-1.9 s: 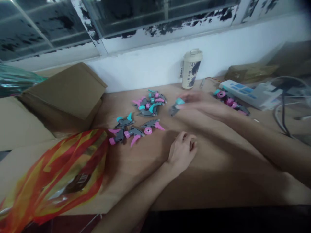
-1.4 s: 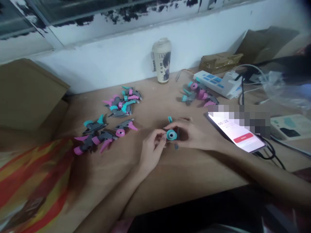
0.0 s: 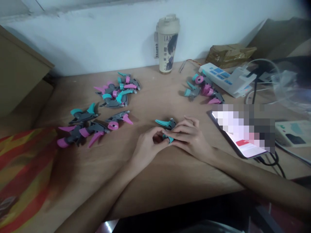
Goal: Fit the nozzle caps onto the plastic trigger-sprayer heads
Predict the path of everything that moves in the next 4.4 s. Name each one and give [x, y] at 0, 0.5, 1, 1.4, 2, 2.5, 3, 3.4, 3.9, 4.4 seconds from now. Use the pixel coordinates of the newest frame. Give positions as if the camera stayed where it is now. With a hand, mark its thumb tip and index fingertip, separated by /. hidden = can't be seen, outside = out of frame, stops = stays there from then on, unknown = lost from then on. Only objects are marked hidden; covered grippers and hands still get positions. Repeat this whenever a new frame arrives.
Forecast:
teal and grey sprayer head: [168, 131] [167, 130] [172, 131] [174, 128] [173, 127] [172, 127] [171, 131] [170, 131] [170, 130] [188, 91]
white ring gasket: hidden hidden hidden [162, 129] [154, 123] [168, 128] [169, 133] hidden hidden hidden
left hand: [169, 140]/[168, 136] [166, 139]/[167, 136] [162, 137]/[164, 138] [157, 131]/[159, 132] [154, 122]/[156, 125] [165, 130]/[166, 132] [166, 134]/[166, 133] [166, 137]/[167, 134] [167, 136]/[167, 135] [163, 134]/[167, 132]
right hand: [171, 142]/[162, 133] [168, 141]/[162, 133] [169, 137]/[165, 130] [171, 134]/[169, 127] [170, 137]/[170, 124] [171, 137]/[169, 125] [171, 139]/[168, 128] [171, 140]/[167, 131] [170, 139]/[166, 131] [182, 96]/[183, 91]

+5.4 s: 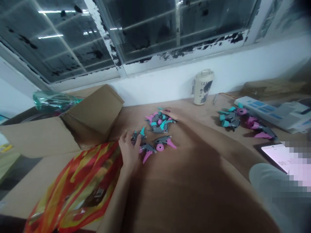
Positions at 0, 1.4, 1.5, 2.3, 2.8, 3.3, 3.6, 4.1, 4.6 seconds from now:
teal and grey sprayer head: [164, 114] [170, 109] [189, 123] [221, 161] [221, 163] stops
left hand: [139, 136]/[136, 132] [158, 136]/[148, 128] [176, 139]/[169, 131] [218, 164]/[220, 160] [225, 172]/[220, 166] [225, 175]/[222, 170] [221, 175]/[219, 167] [217, 173]/[218, 169] [216, 172]/[218, 168]
right hand: [162, 114]/[163, 112] [165, 106]/[163, 105] [186, 114]/[180, 115] [221, 170]/[216, 159] [225, 175]/[217, 162] [226, 177]/[219, 169] [225, 176]/[219, 169] [224, 175]/[221, 168] [222, 174]/[220, 167]

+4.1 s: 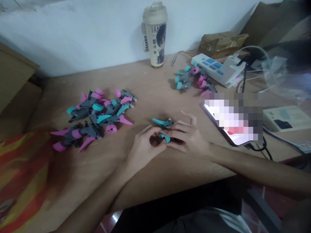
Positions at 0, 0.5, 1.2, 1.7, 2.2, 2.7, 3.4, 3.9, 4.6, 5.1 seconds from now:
white ring gasket: hidden hidden hidden [153, 126] [164, 134] [166, 135] [166, 136] [166, 137] hidden hidden
left hand: [163, 141]/[164, 137] [161, 141]/[163, 137] [158, 141]/[159, 142] [150, 128]/[154, 122] [160, 135]/[163, 131] [163, 138]/[163, 136] [164, 140]/[162, 139] [165, 139]/[164, 137] [163, 138]/[161, 140] [163, 140]/[165, 142]
right hand: [166, 142]/[164, 136] [165, 142]/[164, 136] [165, 139]/[163, 134] [166, 140]/[167, 128] [164, 143]/[165, 131] [165, 142]/[165, 131] [167, 141]/[166, 132] [166, 142]/[165, 134] [166, 140]/[165, 134] [166, 138]/[166, 130]

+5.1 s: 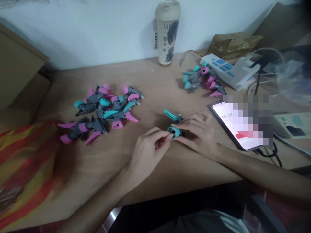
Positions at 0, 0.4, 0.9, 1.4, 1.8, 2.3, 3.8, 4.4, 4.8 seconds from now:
teal and grey sprayer head: [176, 127] [178, 114] [182, 75] [178, 70] stops
teal and grey sprayer head: [122, 106] [122, 106] [122, 106] [122, 106] [125, 106] [131, 95] [181, 153] [180, 153] [180, 151]
left hand: [170, 138]/[171, 141] [165, 134]/[169, 128] [164, 134]/[165, 130] [162, 136]/[165, 130] [164, 137]/[166, 132] [162, 134]/[164, 133] [172, 150]/[175, 144] [173, 150]/[176, 146] [176, 150]/[175, 144]
right hand: [173, 137]/[173, 129] [176, 122]/[176, 114] [177, 73]/[178, 69] [125, 99]/[126, 101] [124, 104]/[124, 101] [126, 96]/[130, 90] [173, 155]/[172, 147] [173, 158]/[177, 146] [172, 154]/[176, 145]

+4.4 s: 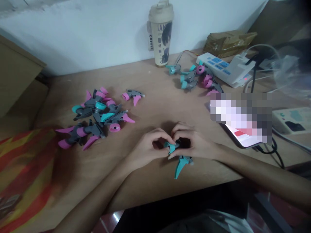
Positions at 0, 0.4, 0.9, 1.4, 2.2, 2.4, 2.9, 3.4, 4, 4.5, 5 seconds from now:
teal and grey sprayer head: [179, 154] [179, 152] [177, 145] [176, 145] [174, 149] [173, 150] [175, 150] [176, 150] [176, 150] [176, 144] [175, 144]
white ring gasket: hidden hidden [174, 138] [176, 138] [172, 141] [171, 142] [171, 144] hidden hidden [157, 127] [172, 137]
left hand: [171, 151]/[174, 147] [174, 151]/[173, 145] [169, 147]/[173, 139] [167, 150]/[176, 138] [165, 152]/[173, 143] [166, 153]/[174, 144] [168, 149]/[173, 146] [163, 146]/[169, 145] [163, 144]/[168, 146] [150, 132]/[159, 130] [166, 145]/[176, 141]
right hand: [172, 159]/[175, 147] [171, 155]/[174, 146] [176, 150]/[174, 135] [178, 149]/[175, 135] [174, 151]/[166, 138] [175, 153]/[167, 140] [176, 153]/[167, 141] [173, 153]/[165, 142] [172, 153]/[166, 145] [174, 149]/[170, 136] [174, 149]/[171, 135]

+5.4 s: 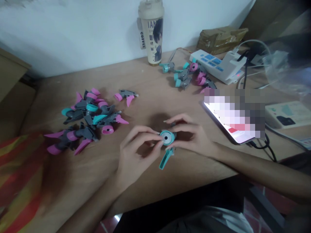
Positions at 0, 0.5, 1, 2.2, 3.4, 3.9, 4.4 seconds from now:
teal and grey sprayer head: [169, 144] [170, 142] [170, 141] [172, 138] [167, 70] stops
teal and grey sprayer head: [92, 117] [92, 117] [92, 117] [92, 117] [92, 117] [92, 117] [83, 120]
left hand: [159, 143]/[163, 141] [161, 142]/[164, 140] [164, 144]/[166, 140] [167, 142]/[164, 143] [152, 141]/[153, 142] [152, 144]/[153, 143] [152, 145]/[153, 142]
right hand: [169, 149]/[166, 135] [168, 147]/[169, 135] [168, 148]/[169, 135] [169, 143]/[170, 135] [158, 73]/[165, 75] [86, 119]/[89, 110] [78, 118]/[83, 108]

